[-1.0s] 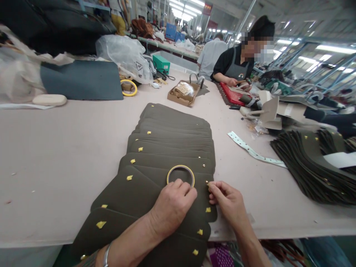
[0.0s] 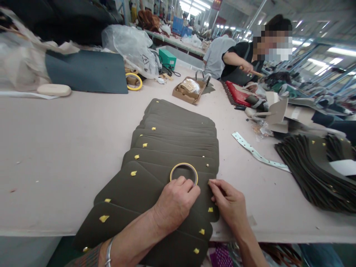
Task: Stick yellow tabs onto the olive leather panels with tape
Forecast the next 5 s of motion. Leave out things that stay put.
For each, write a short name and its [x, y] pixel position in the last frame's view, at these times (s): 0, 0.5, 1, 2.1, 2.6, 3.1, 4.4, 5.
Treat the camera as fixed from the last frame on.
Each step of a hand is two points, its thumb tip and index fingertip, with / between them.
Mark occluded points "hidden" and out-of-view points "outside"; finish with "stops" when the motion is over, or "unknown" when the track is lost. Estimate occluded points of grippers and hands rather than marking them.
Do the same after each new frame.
yellow tape roll: [184, 177] [184, 176] [185, 179] [193, 187] [186, 178] [185, 178] [192, 183] [190, 180]
olive leather panel: [165, 188] [165, 188] [165, 194] [162, 203] stops
left hand: [194, 194]/[193, 196] [193, 194]/[193, 197] [198, 194]/[199, 195] [206, 209]/[206, 213] [195, 195]/[196, 198] [194, 196]/[195, 199] [202, 198]/[209, 183] [203, 198]/[200, 205]
right hand: [211, 184]/[208, 184] [213, 188]/[209, 186] [209, 198]/[207, 203] [212, 194]/[210, 201] [213, 192]/[212, 198] [209, 203]/[204, 208] [212, 201]/[204, 197] [209, 193]/[206, 198]

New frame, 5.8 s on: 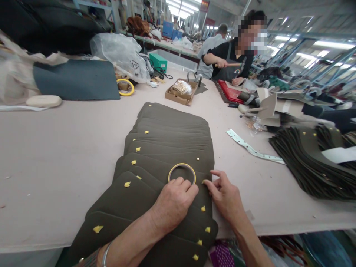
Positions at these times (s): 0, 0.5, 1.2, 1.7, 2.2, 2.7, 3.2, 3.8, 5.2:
left hand: [192, 193]/[193, 195] [193, 191]/[193, 194] [195, 195]/[200, 183] [195, 197]/[195, 200] [190, 193]/[191, 195] [189, 193]/[190, 196] [191, 193]/[199, 188] [194, 195]/[198, 192] [191, 192]/[190, 194]
right hand: [208, 181]/[209, 175] [205, 183]/[203, 185] [202, 194]/[196, 194] [203, 185]/[203, 190] [202, 183]/[199, 187] [204, 187]/[199, 185] [204, 193]/[203, 201] [203, 194]/[197, 196] [206, 176]/[204, 176]

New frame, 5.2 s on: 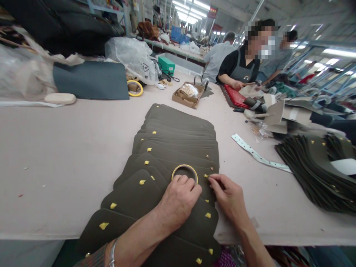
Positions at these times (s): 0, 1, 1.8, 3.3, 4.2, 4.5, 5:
yellow tape roll: [185, 177] [190, 181] [185, 173] [192, 181] [195, 183] [196, 183] [194, 178]
left hand: [196, 194]/[195, 195] [201, 195]/[207, 180] [197, 190]/[199, 191] [200, 200]/[201, 202] [203, 197]/[212, 180] [205, 199]/[212, 185] [210, 193]/[208, 197]
right hand: [211, 179]/[209, 179] [208, 193]/[202, 190] [218, 187]/[216, 191] [221, 209]/[213, 208] [223, 198]/[217, 191] [213, 199]/[206, 198] [212, 189]/[211, 195]

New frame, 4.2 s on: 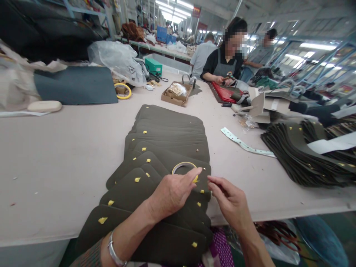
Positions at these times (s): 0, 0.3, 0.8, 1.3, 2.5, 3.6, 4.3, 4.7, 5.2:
yellow tape roll: [185, 174] [186, 174] [184, 170] [181, 165] [180, 164] [179, 167] [176, 164] stops
left hand: [193, 186]/[200, 169] [195, 188]/[200, 174] [198, 181]/[197, 185] [192, 179]/[192, 181] [191, 175]/[191, 178] [192, 175]/[190, 182] [186, 175]/[188, 178] stops
right hand: [211, 185]/[206, 179] [202, 186]/[196, 186] [201, 178]/[201, 184] [207, 169]/[205, 173] [204, 172]/[202, 176] [198, 175]/[196, 179] [198, 176]/[200, 181] [198, 181]/[196, 185] [202, 184]/[196, 184]

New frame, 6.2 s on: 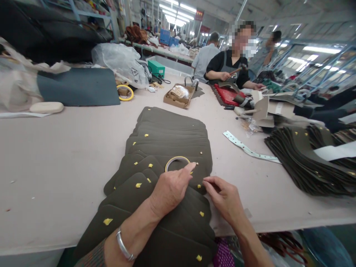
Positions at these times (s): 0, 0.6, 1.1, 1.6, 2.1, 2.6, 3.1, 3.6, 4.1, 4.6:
yellow tape roll: [178, 168] [179, 168] [183, 172] [179, 169] [179, 168] [178, 167] [177, 167] [177, 166] [184, 169] [185, 170]
left hand: [191, 177]/[196, 164] [191, 179]/[196, 165] [194, 184]/[199, 170] [193, 177]/[191, 183] [192, 177]/[191, 182] [189, 179]/[189, 182] [188, 179]/[189, 182] [187, 177]/[189, 179] [195, 181]/[199, 173] [195, 183]/[199, 179]
right hand: [206, 183]/[202, 184] [200, 183]/[201, 189] [201, 182]/[193, 181] [199, 178]/[196, 180] [200, 165]/[200, 167] [198, 164]/[195, 166] [200, 170]/[196, 168] [198, 168]/[196, 170] [207, 176]/[202, 172] [204, 183]/[198, 185]

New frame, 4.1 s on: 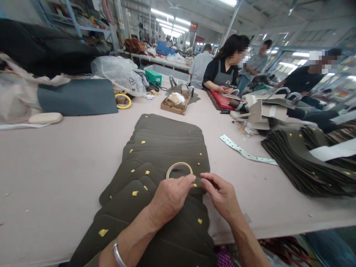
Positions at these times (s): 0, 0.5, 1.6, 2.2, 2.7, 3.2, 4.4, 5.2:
left hand: [191, 186]/[195, 178] [191, 188]/[195, 184] [188, 186]/[190, 189] [189, 191]/[191, 192] [189, 190]/[191, 193] unknown
right hand: [203, 180]/[198, 177] [200, 188]/[195, 191] [203, 183]/[204, 187] [202, 194]/[200, 200] [205, 198]/[201, 201] [199, 192]/[199, 194] [199, 180]/[198, 185] [201, 174]/[200, 171]

